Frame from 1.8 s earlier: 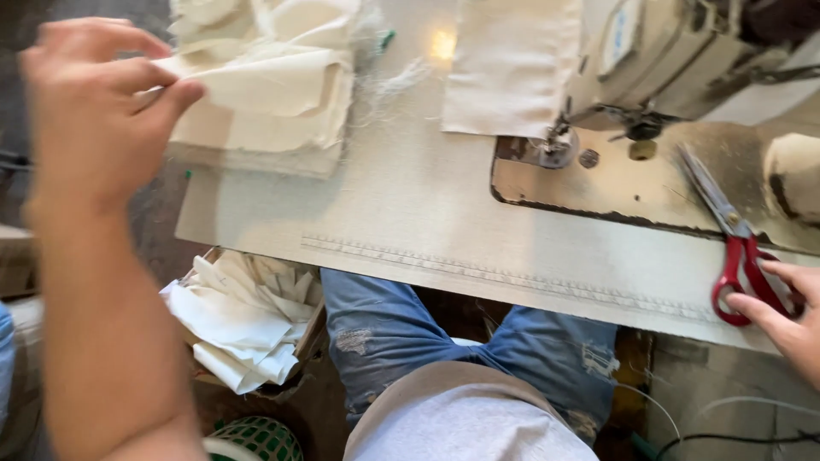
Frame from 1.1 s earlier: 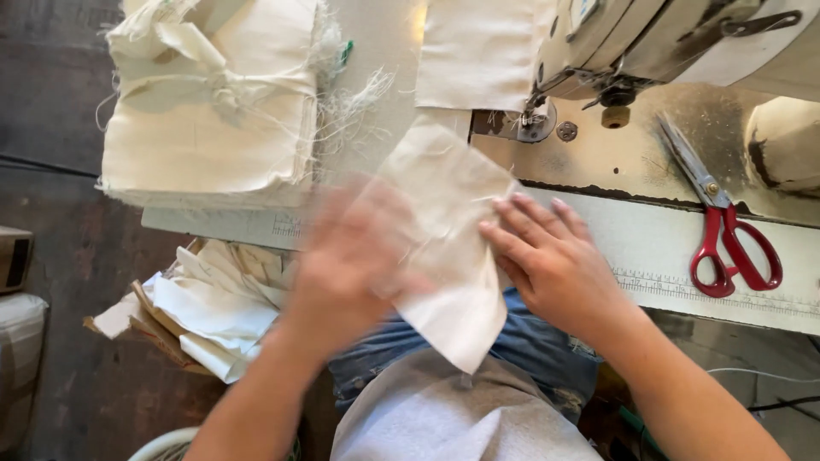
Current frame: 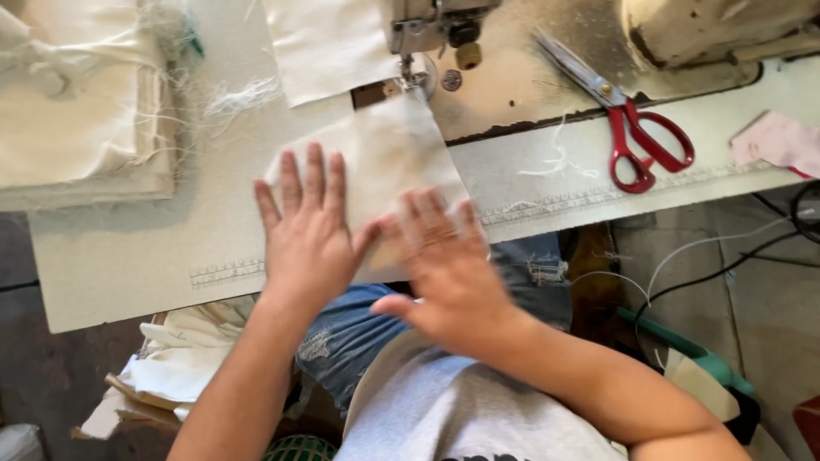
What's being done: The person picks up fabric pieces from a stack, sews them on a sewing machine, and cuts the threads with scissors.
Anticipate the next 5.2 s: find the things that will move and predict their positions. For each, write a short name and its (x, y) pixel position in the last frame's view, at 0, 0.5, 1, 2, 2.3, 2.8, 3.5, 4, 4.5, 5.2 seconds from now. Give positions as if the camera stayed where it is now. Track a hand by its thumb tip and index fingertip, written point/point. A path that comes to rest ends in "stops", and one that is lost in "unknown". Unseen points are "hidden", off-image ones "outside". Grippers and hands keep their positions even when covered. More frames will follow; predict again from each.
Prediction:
red-handled scissors: (616, 102) (616, 102) (592, 108) (490, 253) (640, 277) (640, 147) (589, 116) stops
cream fabric piece: (372, 179) (327, 189) (308, 193) (294, 192) (355, 203) (326, 232) (313, 232) (348, 213) (361, 206) (351, 208)
pink fabric scrap: (778, 142) (778, 142) (778, 142) (778, 142) (778, 142) (778, 142) (694, 267) hidden hidden hidden
left hand: (380, 217)/(323, 149) (366, 208)/(314, 144) (400, 221)/(335, 147) (375, 206)/(333, 143) (416, 246)/(400, 177) (406, 216)/(371, 153) (350, 174)/(387, 147) (377, 142)/(375, 135) (352, 104)/(360, 109) (349, 117)/(363, 117)
right hand: (382, 302)/(396, 211) (410, 293)/(414, 212) (609, 174)/(632, 135) (502, 302)/(505, 313) (618, 315)/(593, 327) (615, 209)/(629, 191) (697, 264)/(698, 271) (438, 260)/(460, 223) (454, 229)/(463, 194) (457, 241)/(449, 228)

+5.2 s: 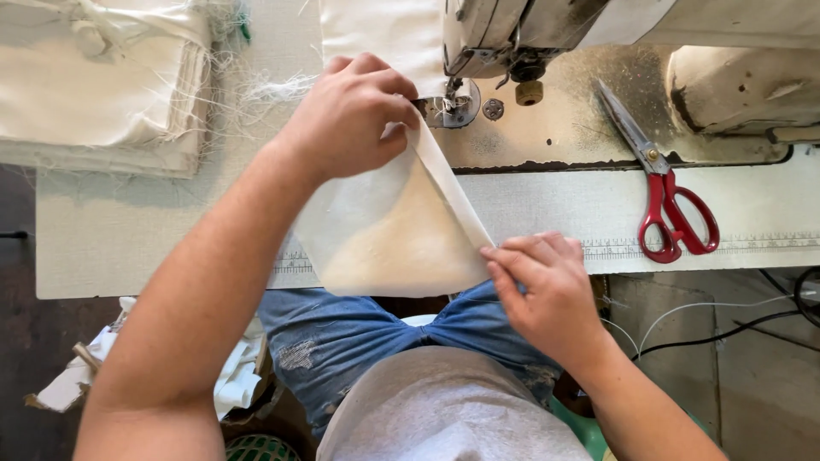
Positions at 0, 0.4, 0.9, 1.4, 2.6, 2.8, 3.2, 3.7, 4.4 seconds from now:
left hand: (405, 128)/(416, 130) (398, 133)/(409, 137) (399, 132)/(405, 133) (395, 132)/(406, 127) (387, 111)/(390, 131) (375, 151)/(379, 136) (442, 175)/(412, 124) (453, 202)/(450, 143) (451, 193)/(444, 141)
right hand: (491, 265)/(485, 250) (490, 266)/(498, 253) (506, 250)/(509, 260) (506, 252)/(512, 265) (503, 267)/(494, 262) (490, 272)/(488, 269) (484, 278)/(477, 280) (465, 190)/(466, 163) (454, 187)/(449, 142)

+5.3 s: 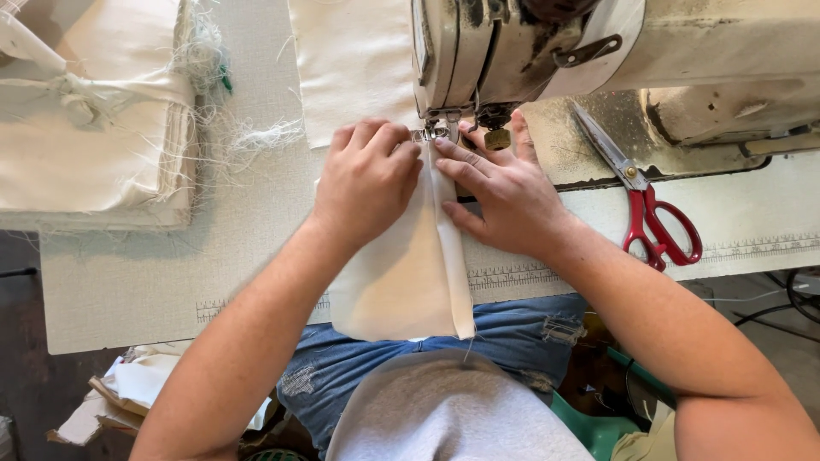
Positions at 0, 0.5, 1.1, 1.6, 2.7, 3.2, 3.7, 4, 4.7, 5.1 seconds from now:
cream fabric piece: (397, 246) (394, 244) (387, 223) (388, 210) (379, 214) (382, 212) (384, 217) (387, 208) (389, 208) (380, 171)
left hand: (419, 157)/(417, 149) (439, 197)/(430, 161) (444, 218)/(430, 173) (448, 226)/(434, 179) (419, 243)/(414, 189) (438, 244)/(438, 204) (452, 203)/(456, 149) (451, 269)/(461, 217) (445, 273)/(432, 230) (432, 241)/(420, 196)
right hand: (442, 204)/(434, 159) (444, 200)/(433, 155) (679, 137)/(700, 119) (681, 179)/(698, 154) (461, 294)/(447, 287) (449, 298)/(441, 290) (458, 300)/(450, 290) (457, 294)/(451, 285) (487, 300)/(458, 291) (481, 267)/(450, 258)

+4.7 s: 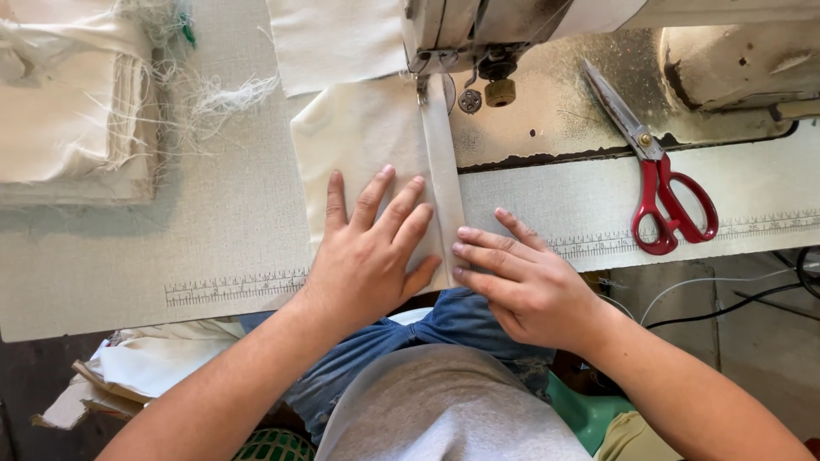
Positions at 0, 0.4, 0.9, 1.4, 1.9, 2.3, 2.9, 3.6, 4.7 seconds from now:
cream fabric piece: (378, 186) (369, 144) (349, 86) (349, 31) (352, 19) outside (354, 57) stops
cream fabric piece: hidden hidden hidden hidden hidden hidden (40, 131) (126, 257) (394, 229)
left hand: (439, 256)/(426, 209) (425, 221)/(413, 173) (419, 159)/(409, 103) (416, 81)/(413, 35) (418, 67)/(417, 6) outside (70, 125)/(35, 107) (272, 273)/(255, 285) (390, 204)/(377, 158)
right hand: (484, 284)/(453, 275) (478, 249)/(444, 239) (467, 201)/(433, 180) (478, 148)/(428, 116) (760, 136)/(783, 105) (771, 164)/(799, 119) (602, 179)/(632, 129) (599, 214)/(610, 182) (502, 221)/(550, 155)

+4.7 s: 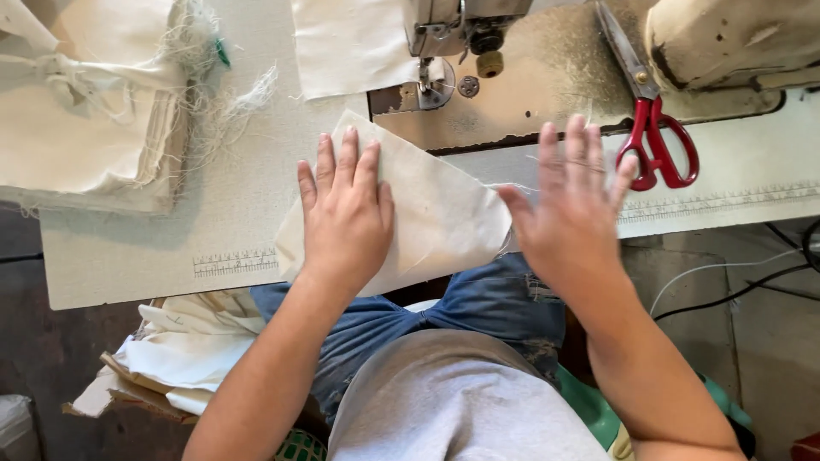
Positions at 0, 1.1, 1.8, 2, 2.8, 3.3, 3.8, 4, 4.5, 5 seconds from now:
cream fabric piece: (391, 211) (393, 222) (392, 236) (384, 233) (381, 234) (391, 234) (388, 236) (382, 236) (395, 210) (402, 222)
left hand: (386, 187)/(373, 145) (337, 201)/(278, 133) (378, 170)/(382, 170) (361, 155)/(369, 159) (366, 163)/(371, 149) (369, 152)/(380, 149) (357, 150)/(368, 169) (357, 175)/(358, 169) (449, 193)/(442, 136) (453, 213)/(444, 146)
right hand: (491, 198)/(535, 135) (469, 259)/(494, 218) (490, 237)/(511, 208) (504, 235)/(505, 235) (492, 241)/(497, 228) (511, 237)/(519, 241) (505, 246)/(497, 244) (490, 268)/(487, 258) (466, 243)/(464, 218) (445, 194)/(442, 137)

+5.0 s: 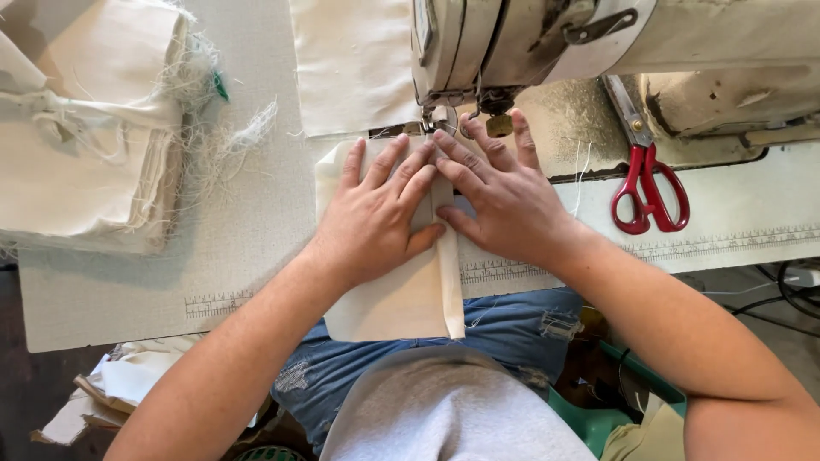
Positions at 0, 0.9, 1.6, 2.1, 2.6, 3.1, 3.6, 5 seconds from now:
cream fabric piece: (391, 239) (387, 212) (399, 189) (398, 187) (401, 191) (399, 193) (401, 192) (394, 174)
left hand: (442, 232)/(434, 166) (447, 221)/(434, 166) (455, 260)/(447, 220) (450, 266)/(432, 188) (446, 271)/(428, 186) (437, 177)/(438, 154) (446, 217)/(461, 177) (448, 260)/(428, 191)
right hand: (434, 213)/(432, 157) (582, 169)/(586, 139) (498, 230)/(476, 193) (545, 290)/(554, 251) (481, 279)/(462, 267) (470, 281)/(461, 271) (481, 287)/(465, 273) (488, 273)/(461, 260)

